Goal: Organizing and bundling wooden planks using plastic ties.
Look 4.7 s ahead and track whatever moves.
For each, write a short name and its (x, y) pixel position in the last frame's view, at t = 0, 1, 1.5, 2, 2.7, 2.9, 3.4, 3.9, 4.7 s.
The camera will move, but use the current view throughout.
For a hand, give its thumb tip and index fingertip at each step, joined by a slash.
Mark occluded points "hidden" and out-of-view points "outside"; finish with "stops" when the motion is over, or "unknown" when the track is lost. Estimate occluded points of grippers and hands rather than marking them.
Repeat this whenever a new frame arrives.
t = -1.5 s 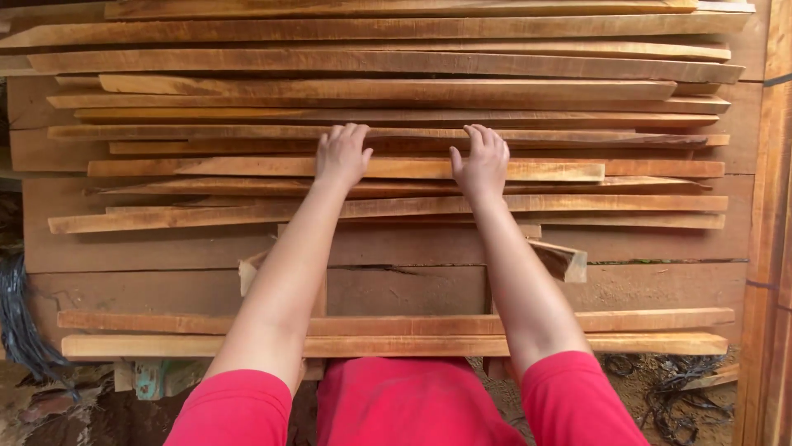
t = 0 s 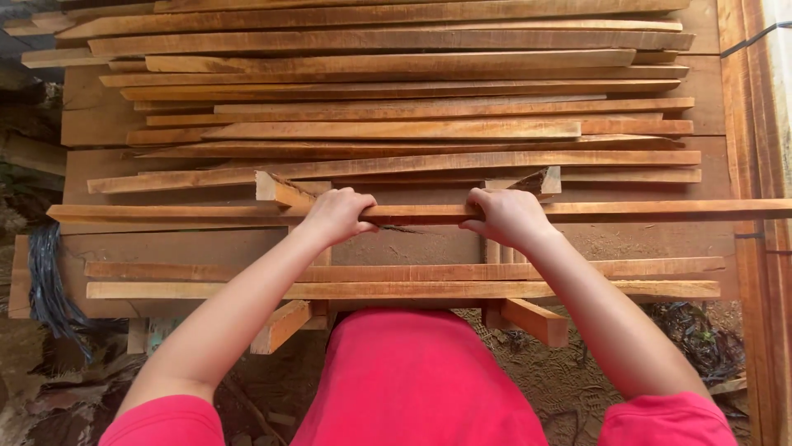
long brown wooden plank: (421, 213) (404, 220) (400, 249) (399, 258) (401, 256) (401, 261) (397, 266) (402, 279) (399, 282)
left hand: (373, 231)/(368, 211) (388, 222)/(377, 218) (377, 242)/(370, 243) (380, 257)/(371, 250) (385, 262)/(374, 247) (376, 254)/(373, 256) (383, 277)/(372, 263) (383, 288)/(374, 273) (379, 286)/(372, 272)
right hand: (469, 228)/(477, 208) (434, 221)/(450, 217) (434, 246)/(443, 242) (430, 261)/(443, 248) (430, 264)/(442, 245) (435, 261)/(442, 254) (433, 274)/(444, 261) (426, 289)/(437, 273) (419, 290)/(426, 272)

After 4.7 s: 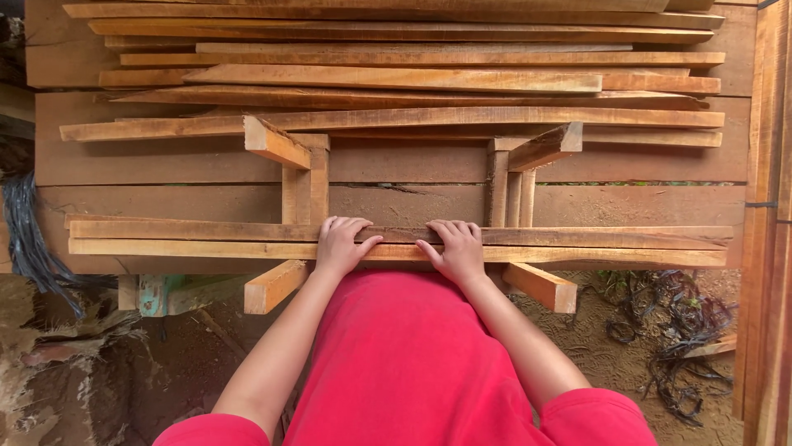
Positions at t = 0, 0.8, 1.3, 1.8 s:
left hand: (378, 238)/(371, 225) (380, 237)/(372, 223) (365, 262)/(367, 220) (364, 258)/(371, 220)
right hand: (420, 242)/(428, 224) (414, 240)/(426, 223) (425, 263)/(430, 222) (427, 264)/(429, 225)

